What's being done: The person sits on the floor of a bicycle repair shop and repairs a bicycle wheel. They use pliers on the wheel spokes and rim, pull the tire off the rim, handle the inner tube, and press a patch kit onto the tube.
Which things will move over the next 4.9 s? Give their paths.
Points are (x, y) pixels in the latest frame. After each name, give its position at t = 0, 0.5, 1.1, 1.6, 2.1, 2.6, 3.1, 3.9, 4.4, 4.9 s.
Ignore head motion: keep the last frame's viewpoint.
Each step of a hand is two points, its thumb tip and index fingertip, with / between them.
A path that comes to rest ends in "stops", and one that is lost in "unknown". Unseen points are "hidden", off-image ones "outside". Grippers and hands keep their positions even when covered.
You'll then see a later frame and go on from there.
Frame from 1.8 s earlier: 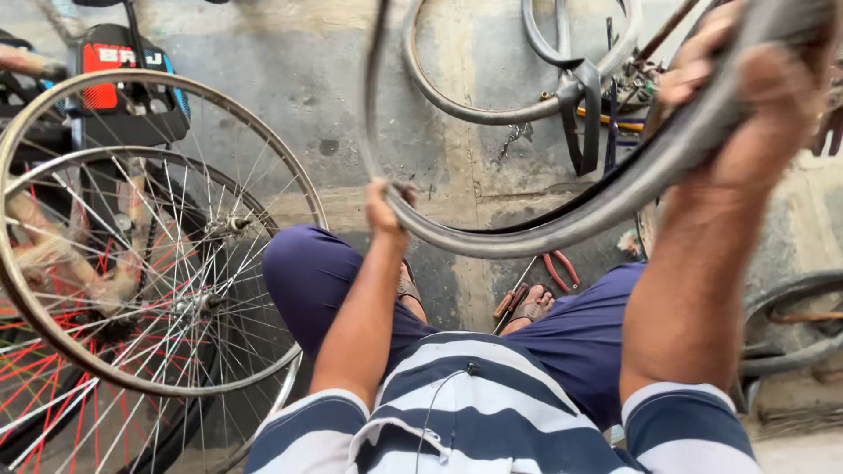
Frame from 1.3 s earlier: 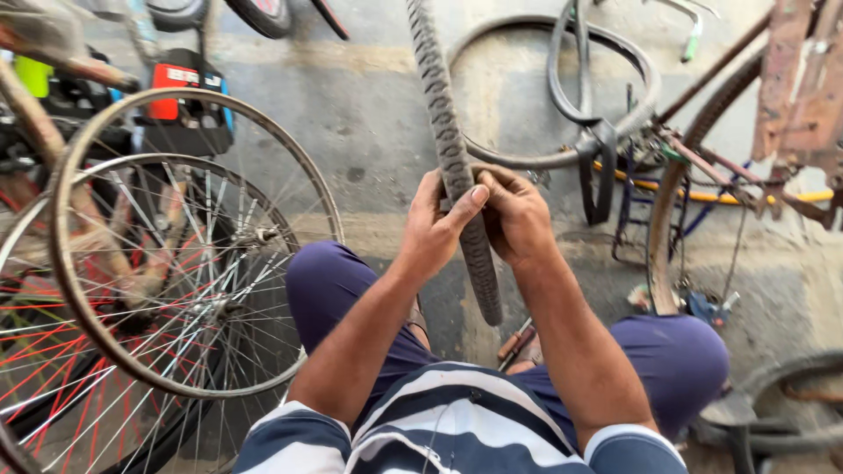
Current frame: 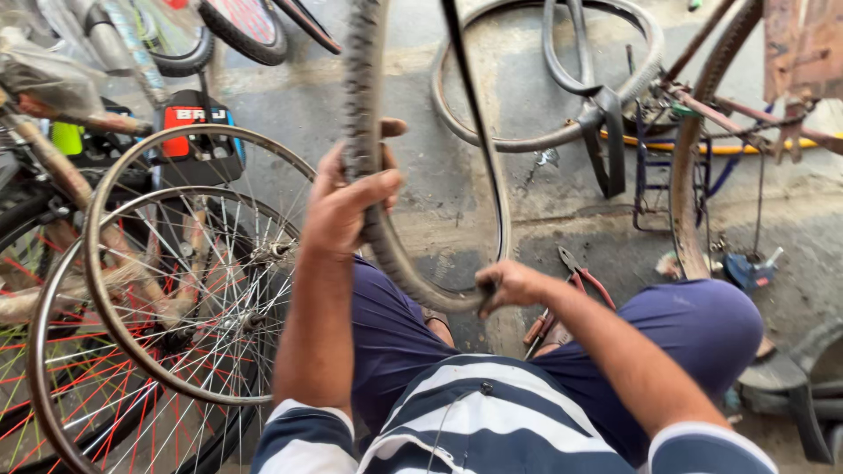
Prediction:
worn grey bicycle tire: (424, 132) (519, 126) (503, 163) (473, 172) (488, 179) (518, 153) (542, 172) (546, 203) (514, 203) (483, 203)
spoked metal wheel rim: (217, 263) (217, 263) (217, 263) (229, 255) (238, 249) (260, 164) (382, 151) (456, 195) (463, 192) (470, 189)
left hand: (392, 180)/(392, 130) (489, 254)/(472, 211) (394, 250)/(372, 223) unknown
right hand: (482, 317)/(488, 295) (539, 167)/(535, 155) (552, 162)/(553, 144) (494, 166)/(498, 125) (499, 161)/(506, 127) (539, 153)/(550, 124) (571, 140)/(582, 113) (567, 145)/(573, 146) unknown

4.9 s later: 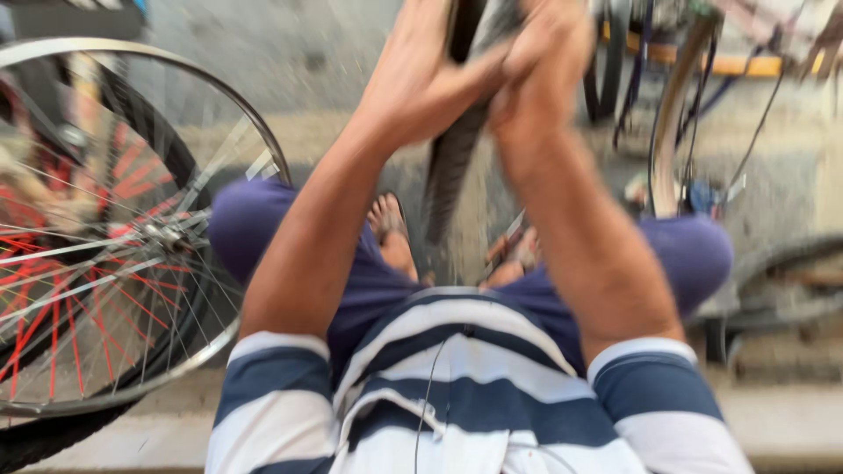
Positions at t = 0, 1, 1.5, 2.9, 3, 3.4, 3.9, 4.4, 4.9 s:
worn grey bicycle tire: (472, 105) (497, 51) (469, 60) (394, 30) (388, 26) (375, 33) (363, 27) (355, 8) outside
spoked metal wheel rim: (454, 86) (470, 83) (458, 87) (411, 62) (409, 59) (386, 51) (374, 48) (368, 39) (377, 24)
left hand: (493, 65)/(462, 13) (348, 89)/outside (396, 40)/outside (509, 3)/outside (515, 7)/outside (529, 61)/(542, 18) (532, 91)/(553, 63) (555, 106)/(549, 98) (555, 84)/(545, 76)
right hand: outside outside outside (573, 38)/outside (583, 47)/(609, 2) (563, 76)/(587, 26) (540, 106)/(573, 79) (530, 122)/(554, 109) (526, 141)/(561, 119)

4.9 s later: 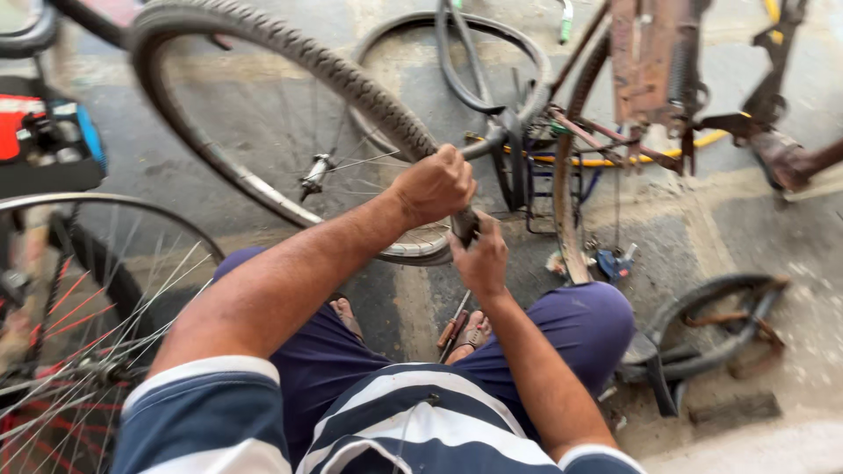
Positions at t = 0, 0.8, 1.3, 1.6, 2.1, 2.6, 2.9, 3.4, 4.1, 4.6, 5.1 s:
worn grey bicycle tire: (306, 134) (398, 146) (353, 164) (325, 154) (306, 138) stops
spoked metal wheel rim: (314, 158) (386, 145) (348, 161) (322, 151) (303, 136) stops
left hand: (455, 190)/(447, 185) (403, 268)/(396, 240) (367, 240)/(370, 236) (352, 221)/(354, 218) (319, 205)/(310, 183) (418, 210)/(404, 178) (345, 155)/(324, 135) outside outside outside outside
right hand: (444, 233)/(468, 214) (425, 213)/(440, 207) (406, 230)/(418, 232) (397, 255)/(409, 240) (397, 256)/(408, 240) (427, 197)/(389, 202) (416, 225)/(412, 215) (403, 294)/(409, 280) (407, 300)/(413, 290) (409, 298)/(414, 291) (400, 309)/(406, 294)

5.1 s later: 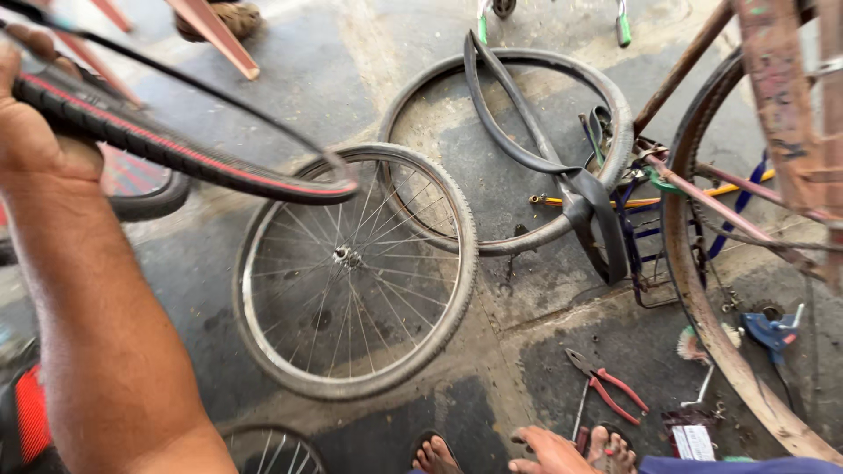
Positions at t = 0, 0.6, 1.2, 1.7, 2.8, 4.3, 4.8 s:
black tire with red stripe: (151, 112) outside outside outside outside outside outside
colourful paper tire label: hidden outside outside (606, 462) hidden hidden hidden
left hand: (6, 37)/(19, 26) outside outside outside outside outside outside
right hand: (510, 464)/(511, 434) (578, 453)/(558, 421) outside outside outside outside unknown

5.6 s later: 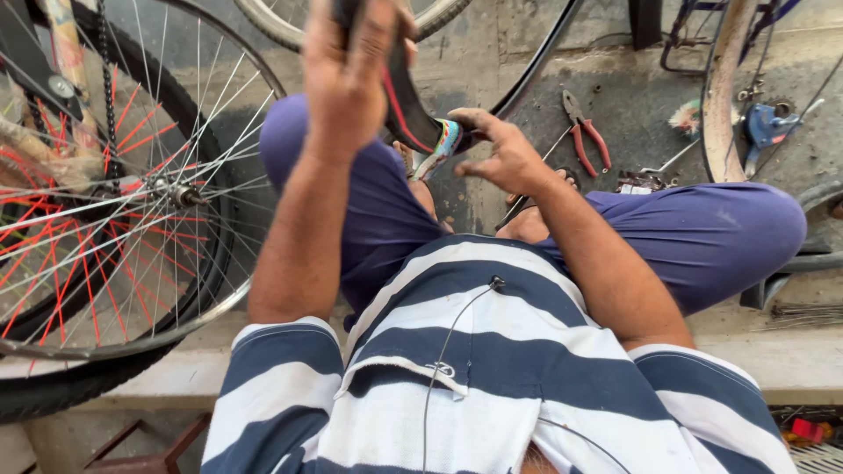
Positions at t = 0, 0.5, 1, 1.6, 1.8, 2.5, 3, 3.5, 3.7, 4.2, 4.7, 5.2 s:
black tire with red stripe: (454, 46) (420, 72) (420, 75) (424, 70) stops
colourful paper tire label: (441, 145) (421, 180) (417, 178) (420, 174) stops
left hand: (379, 7)/(387, 12) (236, 28)/(260, 33) (315, 136)/(301, 136) (406, 194)/(403, 180) (417, 204)/(418, 187) (405, 204)/(415, 191) (407, 202)/(416, 193) (405, 203)/(414, 194) (403, 204)/(414, 195) (405, 204)/(415, 194) (404, 204)/(413, 194) (398, 192)/(409, 188)
right hand: (460, 174)/(452, 115) (446, 181)/(433, 149) (446, 180)/(434, 150) (446, 178)/(436, 149) (448, 177)/(436, 150) (443, 180)/(432, 151) (444, 182)/(435, 150) (456, 175)/(440, 147) (446, 174)/(437, 148) (427, 186)/(408, 162) (416, 206)/(397, 188) (420, 195)/(418, 191)

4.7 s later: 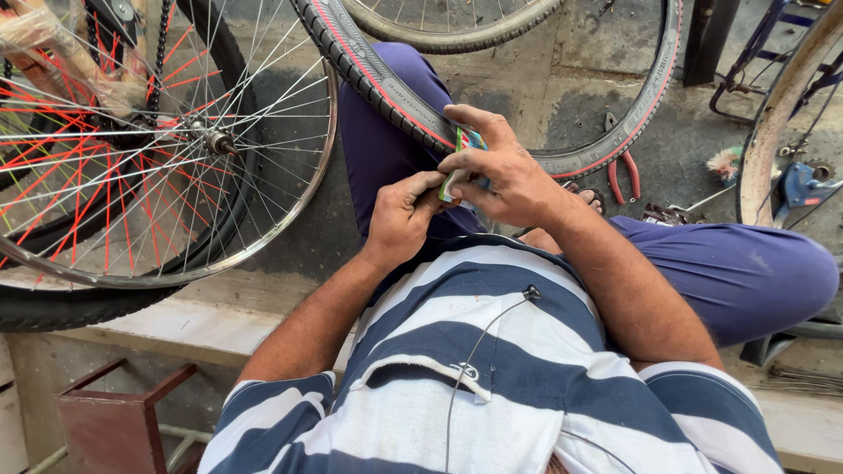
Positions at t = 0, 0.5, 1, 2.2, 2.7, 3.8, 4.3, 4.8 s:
black tire with red stripe: (491, 53) (494, 51) (491, 50) outside outside (784, 59) (757, 65) (798, 31)
colourful paper tire label: (461, 169) (464, 167) (469, 155) hidden (321, 318) stops
left hand: (444, 188)/(455, 181) (441, 176)/(452, 174) (428, 172)/(439, 169) (312, 205)/(296, 187) (182, 125)/(177, 118) (112, 117)/(112, 115) (123, 132)/(115, 138) unknown
right hand: (458, 193)/(444, 170) (464, 182)/(464, 177) (516, 122)/(515, 114) (832, 38)/outside (793, 129)/(834, 99) (785, 125)/outside outside (777, 146)/outside

